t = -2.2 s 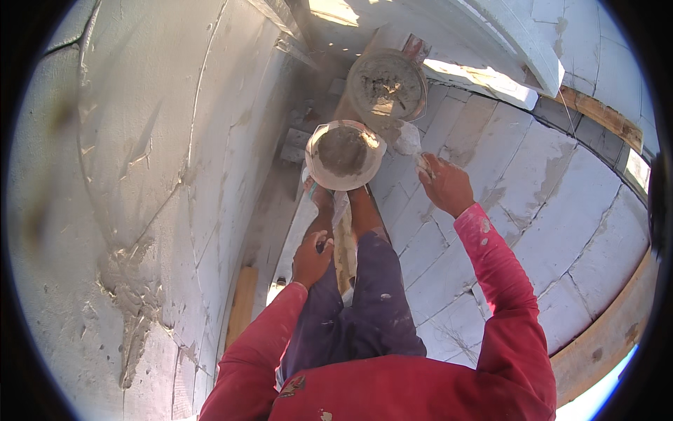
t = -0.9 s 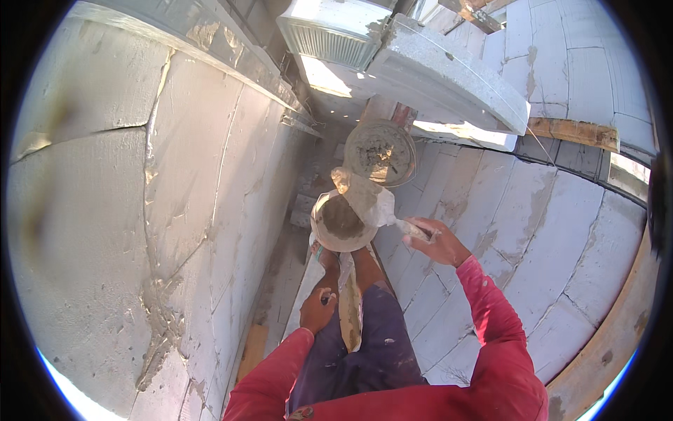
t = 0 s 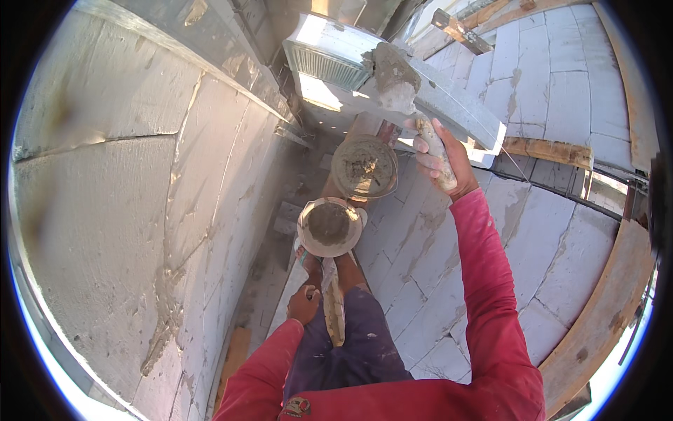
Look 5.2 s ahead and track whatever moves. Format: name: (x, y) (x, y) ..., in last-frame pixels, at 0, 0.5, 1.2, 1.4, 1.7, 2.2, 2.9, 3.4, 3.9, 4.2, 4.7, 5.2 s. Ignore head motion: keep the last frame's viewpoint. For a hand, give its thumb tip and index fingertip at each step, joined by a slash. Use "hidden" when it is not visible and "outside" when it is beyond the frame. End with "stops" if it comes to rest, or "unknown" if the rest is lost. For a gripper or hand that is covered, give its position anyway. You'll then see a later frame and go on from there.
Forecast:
mortar-covered trowel with wooden handle: (408, 107) (429, 140) (431, 45) (438, 39) (420, 47) hidden hidden hidden hidden hidden hidden hidden
right hand: (439, 120)/(408, 123) (457, 150)/(432, 153) (489, 61)/(459, 49) (491, 49)/(469, 38) (473, 32)/(458, 33) (458, 25)/(458, 26) (449, 37)/(438, 38) (434, 39)/(428, 40) (445, 38)/(440, 44) (432, 41)/(427, 45) (433, 39)/(429, 44) (427, 45)/(426, 46)

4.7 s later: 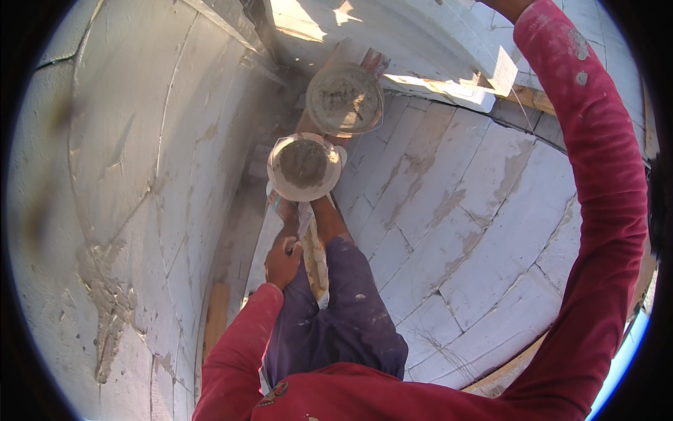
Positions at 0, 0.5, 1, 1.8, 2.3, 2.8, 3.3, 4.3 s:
mortar-covered trowel with wooden handle: hidden hidden hidden outside outside outside outside (348, 108)
left hand: (299, 245)/(293, 239) (298, 248)/(292, 240) (299, 246)/(292, 239) (297, 93)/(279, 73) outside outside stops
right hand: outside outside outside outside (514, 23)/outside outside outside (352, 127)/(353, 118)

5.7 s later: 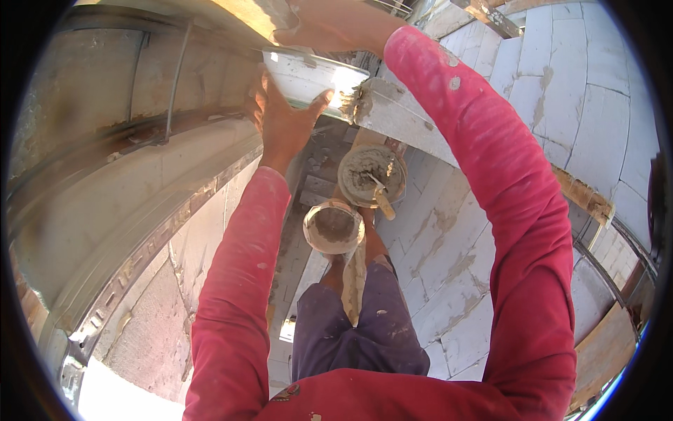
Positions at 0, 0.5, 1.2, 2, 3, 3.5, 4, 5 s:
mortar-covered trowel with wooden handle: (376, 189) (376, 189) (376, 189) (376, 189) (376, 189) (376, 189) (376, 189) (399, 226)
left hand: (329, 97)/(261, 69) (329, 98)/(259, 68) (329, 98)/(263, 67) (331, 98)/(263, 66) (330, 99)/(260, 68) (330, 99)/(259, 68) (331, 97)/(260, 69) (324, 84)/(263, 54)
right hand: (277, 33)/(271, 13) (266, 45)/(275, 13) (275, 41)/(277, 18) (277, 43)/(282, 17) (271, 49)/(277, 23) (323, 65)/(313, 36) (359, 72)/(351, 51) (423, 264)/(427, 243)

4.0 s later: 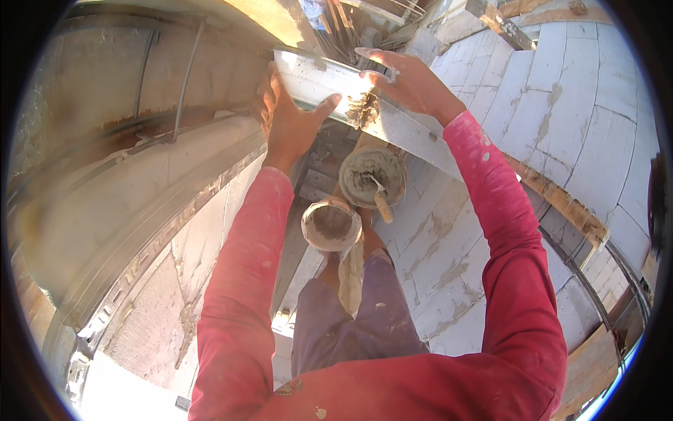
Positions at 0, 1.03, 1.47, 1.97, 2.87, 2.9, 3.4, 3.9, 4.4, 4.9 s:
mortar-covered trowel with wooden handle: (379, 189) (396, 231) (435, 157) (394, 143) (423, 222) (408, 228) (346, 225) (346, 233) (381, 239) (414, 186)
left hand: (339, 101)/(270, 67) (333, 88)/(274, 52) (340, 96)/(272, 60) (337, 98)/(274, 63) (336, 95)/(277, 57) (333, 94)/(274, 58) (339, 82)/(299, 49) (345, 78)/(319, 44) (338, 89)/(275, 52) (342, 95)/(274, 62)
right hand: (369, 78)/(362, 56) (417, 270)/(422, 250) (492, 215)/(493, 184) (443, 154)/(442, 139) (467, 274)/(473, 250) (455, 277)/(459, 256) (350, 243)/(353, 233) (357, 242)/(359, 234) (386, 291)/(391, 270) (390, 240)/(406, 222)

